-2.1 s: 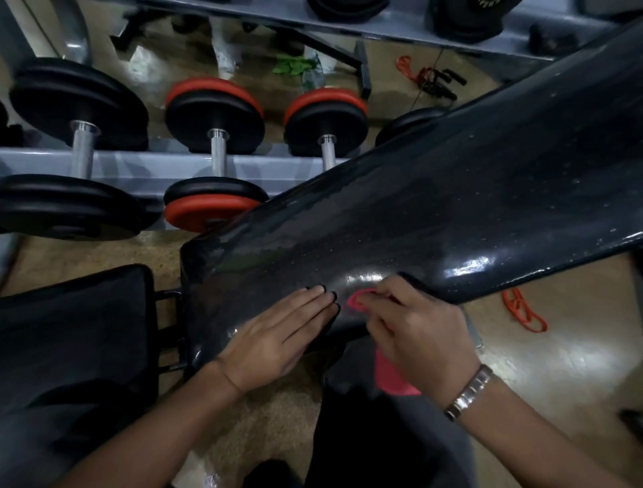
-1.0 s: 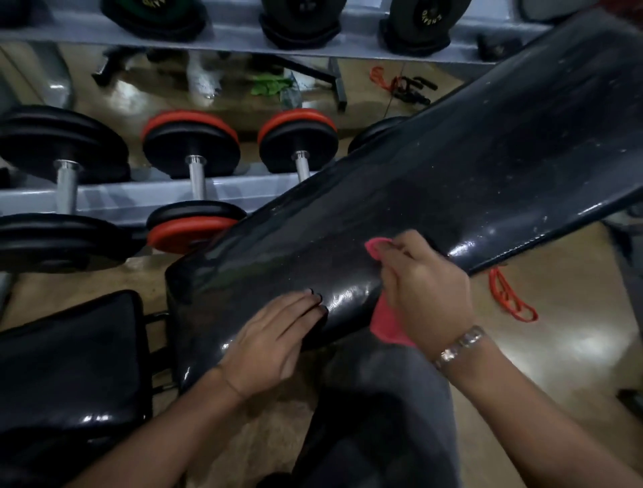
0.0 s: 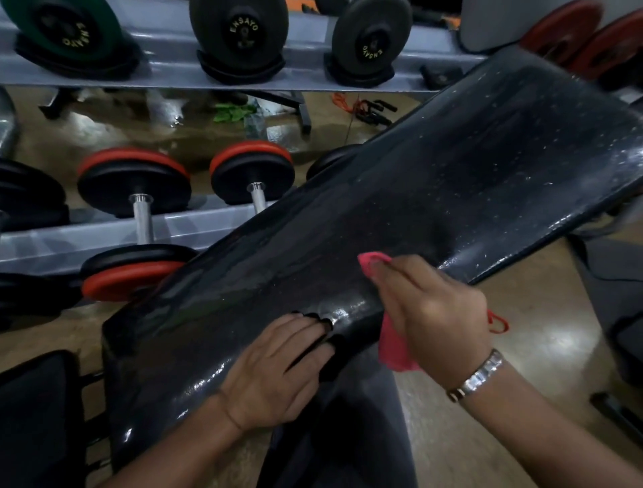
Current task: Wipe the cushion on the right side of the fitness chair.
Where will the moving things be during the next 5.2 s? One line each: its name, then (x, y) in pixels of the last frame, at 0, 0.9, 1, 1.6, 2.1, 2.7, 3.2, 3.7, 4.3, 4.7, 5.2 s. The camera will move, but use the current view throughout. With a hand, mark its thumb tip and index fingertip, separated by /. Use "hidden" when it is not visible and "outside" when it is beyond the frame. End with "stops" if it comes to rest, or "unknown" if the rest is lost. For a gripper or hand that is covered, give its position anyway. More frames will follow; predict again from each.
pink cleaning cloth: (393, 340) (449, 310) (441, 327) (476, 299) (504, 307) (523, 273) (563, 259) (573, 252) (589, 238) (601, 239) outside
left hand: (314, 359)/(328, 338) (374, 322)/(389, 305) (375, 323)/(390, 306) (375, 323)/(390, 306) (416, 303)/(437, 281) (418, 302)/(440, 280) (429, 296)/(447, 276) (499, 224)/(516, 209) (517, 208)/(534, 193) (519, 210)/(538, 195) (513, 209)/(535, 193)
right hand: (385, 276)/(375, 262) (445, 236)/(439, 232) (429, 260)/(423, 247) (474, 227)/(465, 221) (483, 246)/(473, 235) (514, 206)/(505, 202) (549, 190)/(536, 187) (577, 190)/(567, 183) (598, 173)/(589, 164) (598, 173)/(589, 164) outside/(642, 130)

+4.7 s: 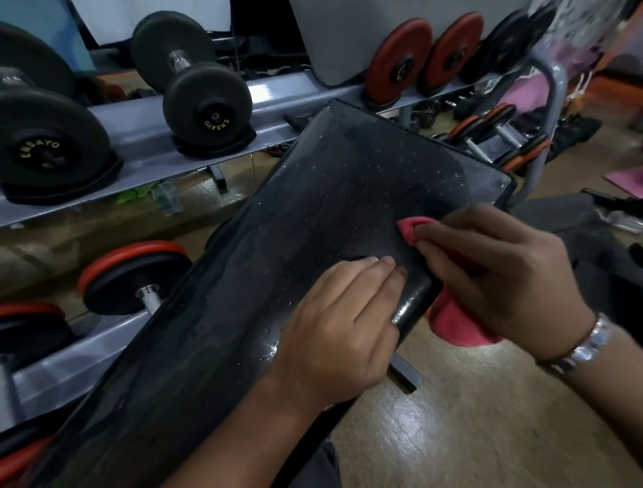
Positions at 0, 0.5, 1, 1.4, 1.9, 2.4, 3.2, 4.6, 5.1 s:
pink cleaning cloth: (456, 318) (490, 271) (501, 270) (487, 229) (457, 234) (428, 260) (403, 321) (333, 397) (288, 454)
left hand: (372, 298)/(390, 269) (367, 297)/(387, 267) (370, 297)/(390, 268) (376, 296)/(390, 267) (382, 320)/(389, 277) (278, 442)/(286, 402) (278, 448)/(288, 404) outside outside
right hand: (429, 244)/(423, 228) (466, 192)/(460, 180) (462, 190)/(454, 178) (431, 145)/(434, 145) (389, 167)/(387, 160) (371, 183)/(373, 178) (338, 253)/(333, 244) (270, 326)/(263, 309) (226, 378)/(219, 364)

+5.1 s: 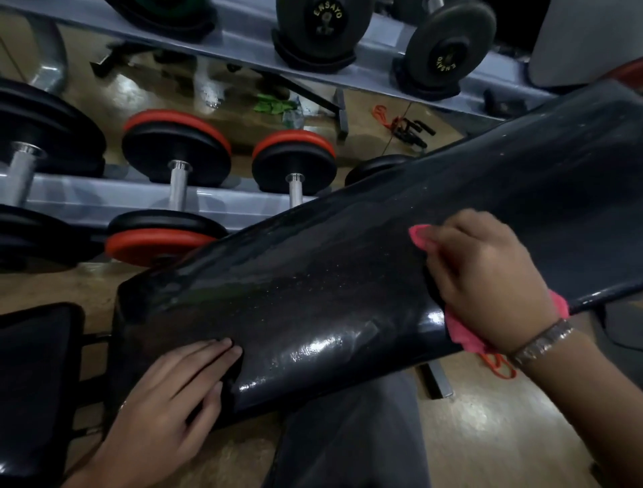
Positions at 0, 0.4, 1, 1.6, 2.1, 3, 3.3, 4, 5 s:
pink cleaning cloth: (464, 330) (443, 336) (399, 344) (363, 335) (350, 338) (284, 374) (273, 377) (248, 386) (205, 397)
left hand: (223, 386)/(236, 351) (222, 381)/(235, 351) (220, 377)/(236, 348) (218, 378)/(233, 347) (218, 378)/(233, 347) (158, 387)/(126, 419) (153, 390)/(128, 420) (150, 394)/(130, 419) (98, 466)/(99, 460)
right hand: (437, 248)/(428, 238) (406, 258)/(395, 250) (369, 266)/(353, 255) (343, 262)/(344, 257) (318, 268)/(317, 262) (255, 308)/(250, 301) (246, 310)/(239, 299) (217, 323)/(209, 317) (173, 339)/(166, 335)

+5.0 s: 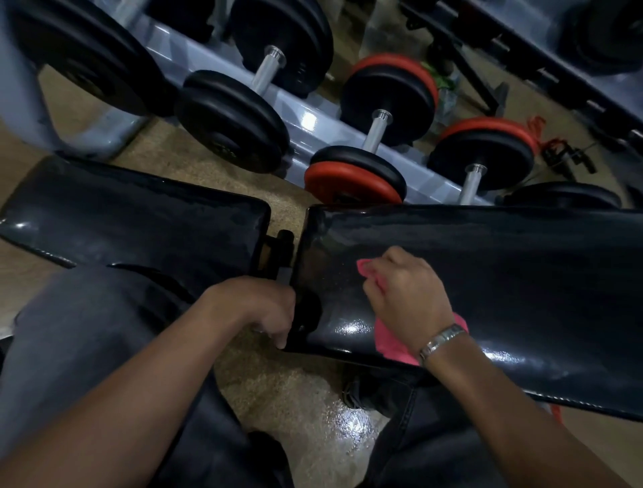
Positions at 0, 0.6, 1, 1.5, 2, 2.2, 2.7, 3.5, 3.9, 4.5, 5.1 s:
pink cleaning cloth: (389, 339) (353, 334) (341, 332) (318, 328) (311, 319) (320, 284) (345, 298) (421, 281) (453, 298) (516, 293) (597, 298)
left hand: (282, 346)/(279, 341) (279, 337)/(279, 338) (281, 339)/(278, 335) (275, 333)/(278, 331) (266, 337)/(269, 335) (266, 332)/(275, 333) (275, 320)/(279, 325) (298, 271)/(293, 290) (308, 265)/(312, 280) (342, 261)/(351, 267) (562, 288)/(578, 277)
right hand: (374, 278)/(367, 271) (344, 280)/(340, 273) (326, 280)/(324, 277) (317, 286)/(311, 266) (306, 280)/(298, 271) (322, 253)/(318, 243) (342, 261)/(334, 254) (420, 235)/(406, 227) (455, 253)/(441, 238) (531, 242)/(510, 230) (623, 240)/(596, 231)

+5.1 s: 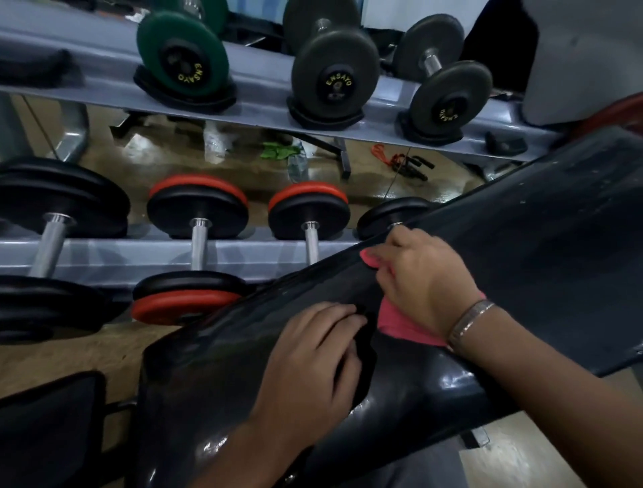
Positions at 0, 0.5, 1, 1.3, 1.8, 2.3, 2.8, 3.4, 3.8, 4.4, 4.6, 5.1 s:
pink cleaning cloth: (398, 322) (462, 323) (501, 301) (518, 285) (567, 260) (608, 267) (640, 227) outside outside outside outside outside
left hand: (348, 342)/(360, 320) (409, 317)/(418, 308) (458, 284)/(464, 274) (486, 271)/(491, 262) (491, 275)/(499, 255) (492, 274)/(502, 256) (550, 244)/(558, 235) (572, 251)/(582, 231) (608, 219)/(606, 211) (625, 219)/(630, 195) (622, 218)/(628, 194) (613, 212)/(631, 184)
right hand: (383, 267)/(373, 262) (432, 267)/(410, 263) (482, 244)/(456, 236) (500, 229)/(482, 220) (553, 200)/(527, 197) (584, 207)/(550, 204) (640, 168)/(603, 167) outside/(641, 151) outside/(640, 162) outside outside outside/(629, 138)

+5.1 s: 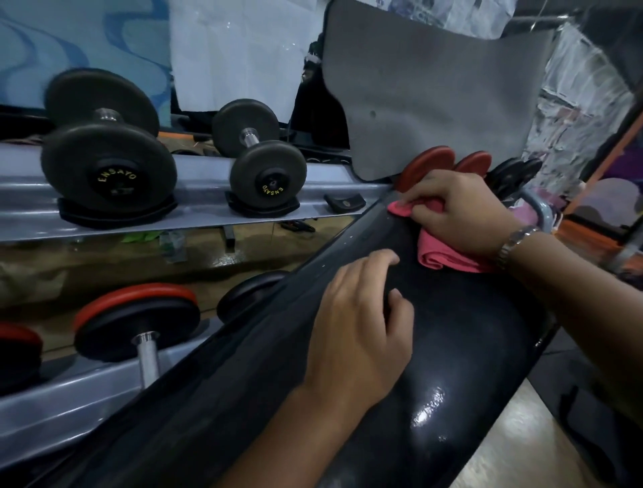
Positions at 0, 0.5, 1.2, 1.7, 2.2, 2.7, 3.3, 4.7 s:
pink cleaning cloth: (437, 252) (392, 241) (334, 303) (307, 350) (273, 388) (246, 409) (226, 431) outside
left hand: (391, 293)/(398, 260) (278, 387)/(295, 358) outside/(125, 478) outside outside outside outside outside
right hand: (411, 208)/(399, 206) (378, 200)/(369, 205) (314, 256)/(315, 257) (269, 296)/(279, 297) (237, 333)/(237, 334) (206, 352)/(212, 352) (176, 380)/(179, 385) (71, 446)/(82, 443)

